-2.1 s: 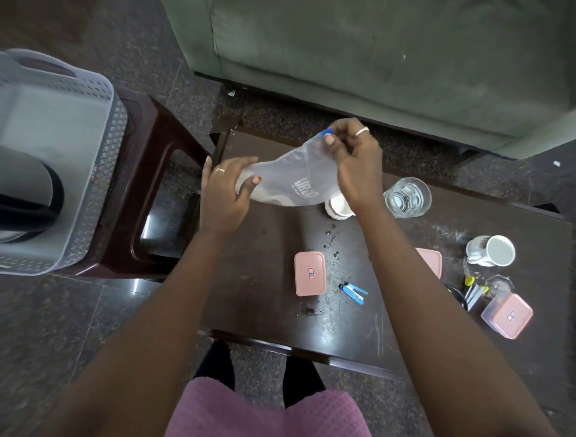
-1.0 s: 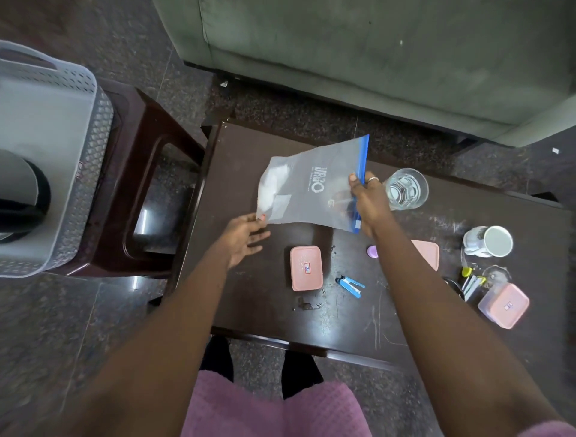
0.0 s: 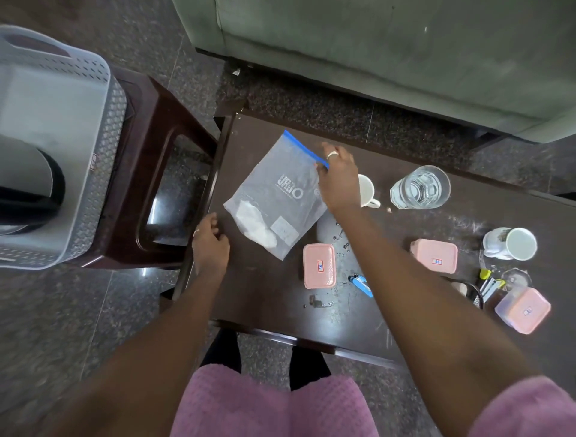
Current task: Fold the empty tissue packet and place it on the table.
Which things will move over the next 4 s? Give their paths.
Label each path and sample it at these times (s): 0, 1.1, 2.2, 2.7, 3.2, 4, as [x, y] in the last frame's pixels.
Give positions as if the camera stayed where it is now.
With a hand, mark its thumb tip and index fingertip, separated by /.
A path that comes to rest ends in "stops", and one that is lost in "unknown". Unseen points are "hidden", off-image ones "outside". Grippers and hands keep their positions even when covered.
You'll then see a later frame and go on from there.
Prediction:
clear zip bag with blue seal and tissue inside: [279, 194] [241, 189] [243, 166] [239, 158] [234, 174] [273, 227]
left hand: [220, 237]/[216, 217] [213, 213]/[217, 208] [227, 190]/[233, 191] [216, 172]/[217, 174] [207, 171]/[211, 161] [246, 203]/[238, 180]
right hand: [320, 165]/[321, 144] [296, 224]/[297, 217] [295, 196]/[305, 188] [284, 187]/[286, 173] [293, 182]/[294, 176] [309, 223]/[315, 208]

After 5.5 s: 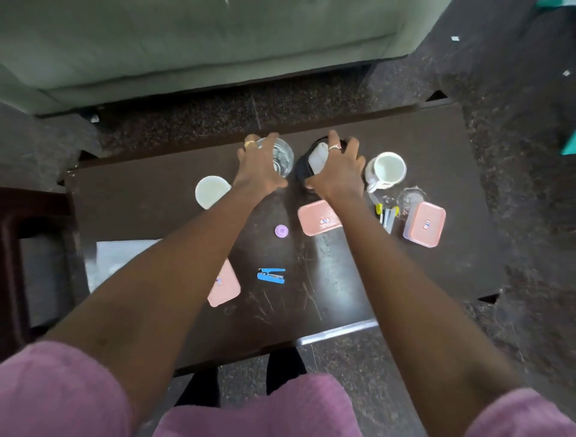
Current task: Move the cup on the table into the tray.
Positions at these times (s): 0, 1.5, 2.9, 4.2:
white mug: [212, 193] [212, 193] [96, 174] outside
white mug: [385, 171] [385, 171] [172, 69] outside
left hand: [285, 181]/[274, 133] [289, 182]/[273, 127] [105, 185]/[73, 152] outside
right hand: [307, 183]/[332, 134] [318, 181]/[340, 126] [160, 93]/[155, 36] outside

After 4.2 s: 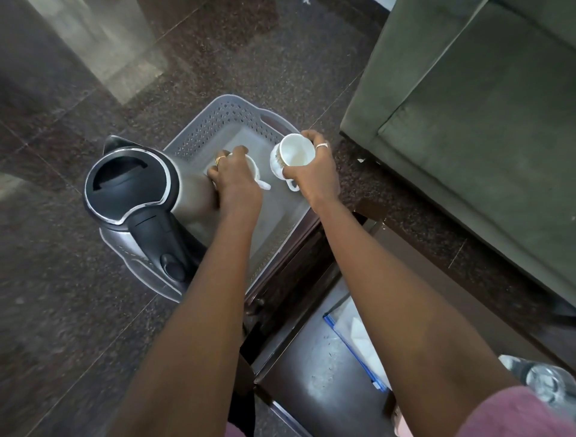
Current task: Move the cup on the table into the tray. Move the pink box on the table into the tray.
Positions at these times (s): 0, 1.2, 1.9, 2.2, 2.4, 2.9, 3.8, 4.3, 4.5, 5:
white mug: [247, 171] [201, 153] hidden hidden hidden hidden [210, 154] stops
white mug: [292, 156] [244, 133] hidden hidden hidden hidden [243, 134] stops
small pink-lidded box: [429, 427] [429, 427] [429, 427] [438, 413] [432, 412] [477, 398] [256, 181] [252, 182] stops
small pink-lidded box: outside outside outside outside outside [508, 429] [288, 155] [286, 164] [288, 165] [298, 173]
left hand: [246, 181]/[241, 147] [234, 134]/[219, 114] [443, 363]/[448, 339] [436, 408]/[408, 362] [435, 412]/[402, 370] [475, 408]/[447, 349] [267, 185]/[252, 164] [268, 178]/[241, 161] [266, 182]/[240, 158] [294, 191]/[293, 168]
right hand: [282, 171]/[300, 135] [251, 144]/[259, 117] [475, 386]/[483, 375] outside/[538, 431] outside/[526, 425] outside [281, 179]/[304, 143] [309, 164]/[313, 145] [308, 168]/[313, 153] [337, 203]/[345, 191]

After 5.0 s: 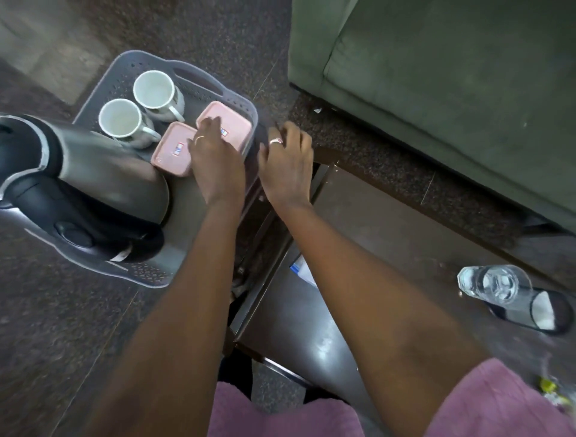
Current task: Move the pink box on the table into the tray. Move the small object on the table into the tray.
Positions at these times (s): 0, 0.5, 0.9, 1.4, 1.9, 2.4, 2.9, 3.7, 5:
small pink-lidded box: outside outside outside outside [572, 435] [473, 336] [330, 188] [203, 176] [207, 172]
bunch of yellow-capped pens: [553, 393] [553, 393] [553, 393] [556, 402] [539, 398] [461, 306] [286, 198] [203, 210] hidden
left hand: [218, 143]/[213, 119] [414, 278]/[423, 260] [532, 378]/[542, 364] [556, 422]/[549, 387] [533, 411]/[528, 387] [468, 322]/[454, 298] [291, 214]/[271, 189] [195, 217]/[181, 201] [421, 374]/[425, 348]
right hand: [267, 147]/[274, 134] [410, 295]/[416, 284] [547, 392]/[560, 389] [557, 419]/outside [542, 430]/outside [455, 342]/[477, 334] [329, 207]/[347, 169] [217, 162]/[184, 160] [452, 350]/[448, 329]

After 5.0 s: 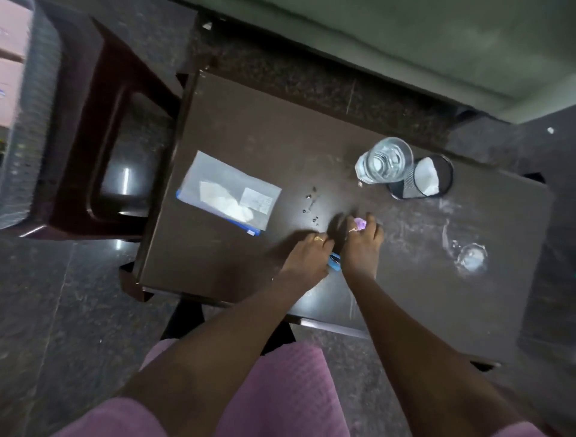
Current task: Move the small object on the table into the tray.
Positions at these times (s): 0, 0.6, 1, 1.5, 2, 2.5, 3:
clear zip bag with blue seal and tissue inside: [229, 193] [229, 193] [229, 193] [229, 193] [229, 193] [232, 194] [155, 107]
small blue stapler: [334, 261] [321, 251] [110, 148] [46, 155] outside stops
small purple bottle: [359, 223] [262, 183] [172, 146] [8, 131] [4, 135] stops
left hand: [326, 266]/[330, 243] [308, 253]/[315, 236] [105, 167]/[78, 145] outside [119, 176]/[115, 148] [201, 176]/[187, 172] [97, 111]/[99, 119]
right hand: [353, 237]/[350, 220] [340, 222]/[333, 216] [165, 155]/[163, 140] outside [185, 168]/[189, 154] [263, 193]/[275, 203] [193, 82]/[219, 67]

